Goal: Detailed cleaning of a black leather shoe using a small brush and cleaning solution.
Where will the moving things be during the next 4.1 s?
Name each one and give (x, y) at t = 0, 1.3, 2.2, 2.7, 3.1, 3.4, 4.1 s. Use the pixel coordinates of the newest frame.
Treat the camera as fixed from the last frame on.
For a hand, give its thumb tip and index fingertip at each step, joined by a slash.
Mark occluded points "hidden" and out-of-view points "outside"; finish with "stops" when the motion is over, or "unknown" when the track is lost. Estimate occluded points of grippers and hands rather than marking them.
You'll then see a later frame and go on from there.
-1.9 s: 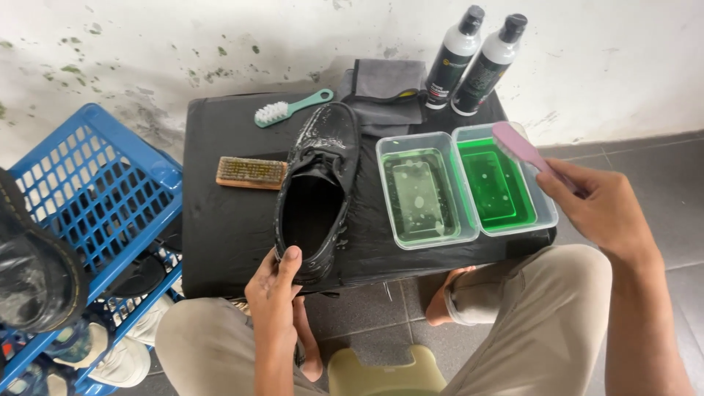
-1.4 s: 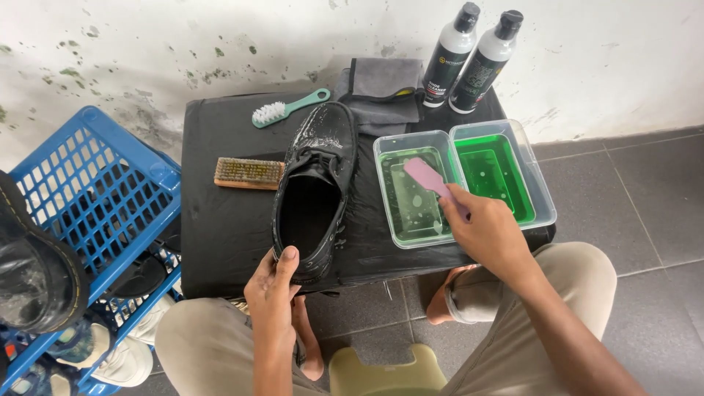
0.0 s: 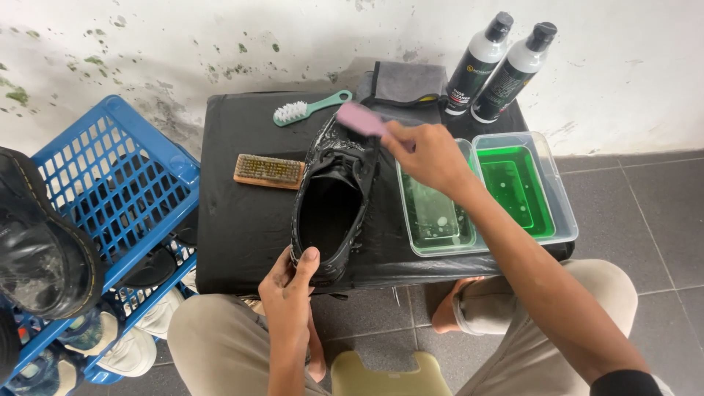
pink brush: (374, 126) (370, 129) (366, 130) (365, 128) (372, 121) (388, 117) (390, 115)
left hand: (313, 248)/(312, 275) (314, 249)/(315, 247) (306, 243)/(314, 250) (297, 232)/(282, 230) (304, 232)/(288, 264) (301, 232)/(294, 262) (307, 222)/(296, 213)
right hand: (387, 139)/(383, 130) (382, 142)/(378, 129) (379, 144)/(374, 130) (379, 142)/(374, 128) (386, 136)/(382, 133) (399, 129)/(394, 115) (401, 130)/(397, 112)

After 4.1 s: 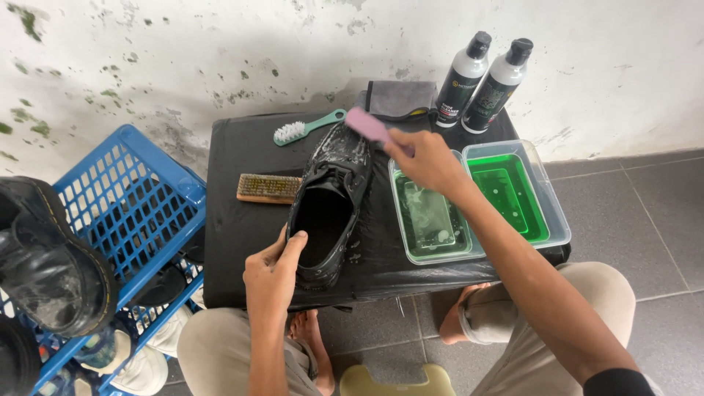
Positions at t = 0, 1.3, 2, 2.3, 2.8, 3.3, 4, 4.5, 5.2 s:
pink brush: (380, 132) (373, 157) (381, 152) (385, 159) (378, 132) (389, 130) (383, 136) (382, 143) (379, 135)
left hand: (302, 235)/(293, 227) (299, 230)/(305, 236) (299, 232)/(304, 235) (300, 233)/(284, 281) (298, 233)/(312, 250) (296, 233)/(303, 238) (298, 236)/(305, 275) (297, 235)/(294, 238) (297, 236)/(297, 236)
right hand: (390, 145)/(387, 128) (385, 166)/(382, 178) (393, 163)/(386, 166) (399, 172)/(385, 161) (389, 139)/(399, 159) (399, 129)/(389, 138) (393, 134)/(411, 157) (390, 147)/(404, 167) (383, 151)/(391, 172)

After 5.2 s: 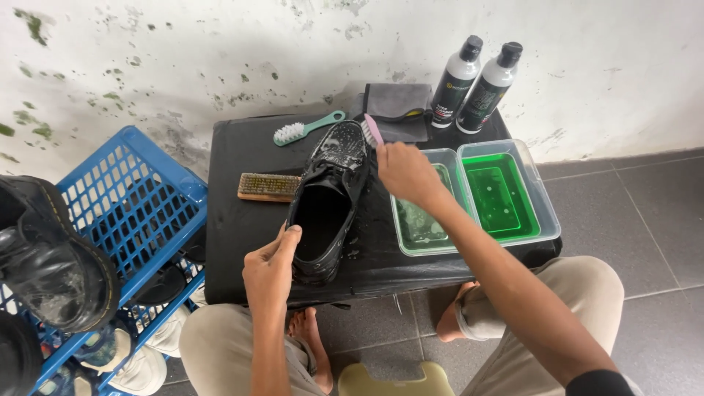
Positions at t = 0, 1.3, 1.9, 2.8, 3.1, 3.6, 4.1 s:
pink brush: (375, 134) (348, 156) (349, 149) (356, 139) (355, 145) (348, 155) (348, 155)
left hand: (297, 229)/(296, 231) (297, 232)/(292, 232) (320, 246)/(287, 234) (328, 250)/(282, 229) (323, 259)/(265, 221) (327, 265)/(292, 223) (340, 270)/(305, 233)
right hand: (379, 150)/(387, 170) (361, 171)/(355, 158) (360, 160)/(351, 156) (369, 153)/(369, 147) (370, 156)/(374, 160) (359, 167)/(354, 153) (359, 168)/(357, 155)

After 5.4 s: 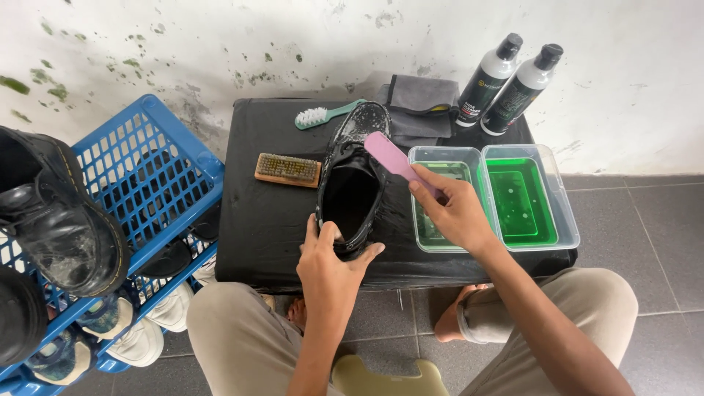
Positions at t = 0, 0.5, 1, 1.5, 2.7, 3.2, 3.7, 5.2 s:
black leather shoe: (353, 181) (348, 185) (341, 181) (338, 179) stops
pink brush: (400, 165) (390, 181) (377, 157) (372, 147) (375, 151) (376, 137) (385, 113) (370, 147)
left hand: (378, 247)/(342, 244) (348, 237)/(317, 254) (328, 225)/(315, 248) (330, 220)/(317, 247) (333, 223)/(323, 248) (333, 219)/(323, 245) (332, 222)/(323, 249) (324, 218)/(316, 246)
right hand: (415, 188)/(415, 171) (405, 198)/(400, 176) (390, 177)/(390, 156) (387, 162)/(380, 149) (393, 159)/(383, 144) (392, 146)/(383, 135) (400, 127)/(395, 115) (388, 159)/(375, 160)

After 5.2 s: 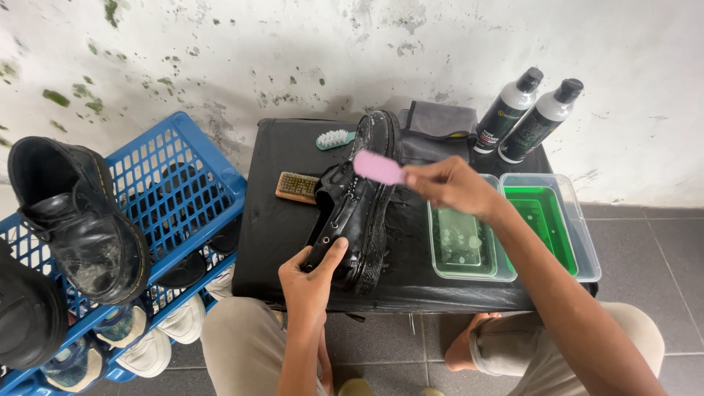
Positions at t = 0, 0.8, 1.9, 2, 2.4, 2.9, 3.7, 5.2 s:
pink brush: (392, 173) (390, 164) (389, 182) (397, 153) (379, 166) (363, 195) (418, 196) (485, 211)
left hand: (344, 240)/(335, 268) (349, 235)/(341, 268) (340, 236)/(339, 249) (345, 235)/(346, 263) (347, 238)/(344, 245) (350, 239)/(320, 245) (352, 241)/(339, 277) (348, 243)/(338, 275)
right hand: (408, 186)/(395, 186) (408, 175)/(395, 166) (407, 190)/(394, 190) (412, 162)/(400, 156) (395, 169)/(385, 166) (380, 196)/(369, 199) (439, 205)/(427, 194) (489, 229)/(495, 219)

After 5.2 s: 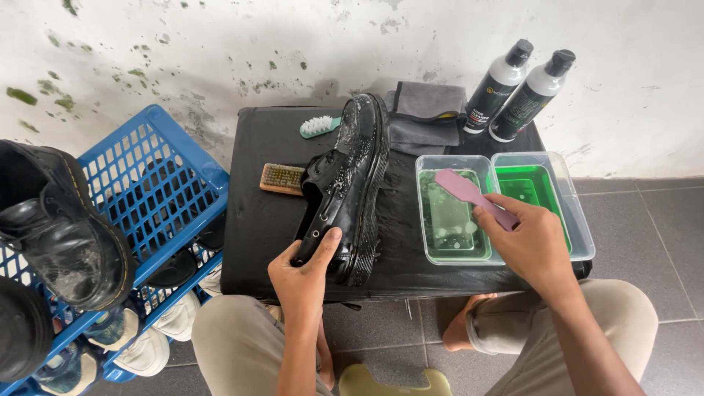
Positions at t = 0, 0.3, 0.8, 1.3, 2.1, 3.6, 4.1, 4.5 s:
pink brush: (475, 196) (476, 192) (387, 183) (376, 186) (371, 208) (362, 232) (371, 159) (357, 237)
left hand: (334, 237)/(325, 270) (337, 232)/(338, 258) (334, 234)/(325, 272) (324, 238)/(321, 268) (322, 235)/(324, 261) (324, 236)/(325, 268) (332, 239)/(328, 267) (344, 254)/(329, 264)
right hand: (480, 214)/(486, 203) (482, 206)/(485, 200) (404, 202)/(402, 187) (387, 216)/(387, 199) (375, 237)/(380, 213) (363, 268)/(372, 246) (366, 193)/(375, 175) (363, 283)/(365, 241)

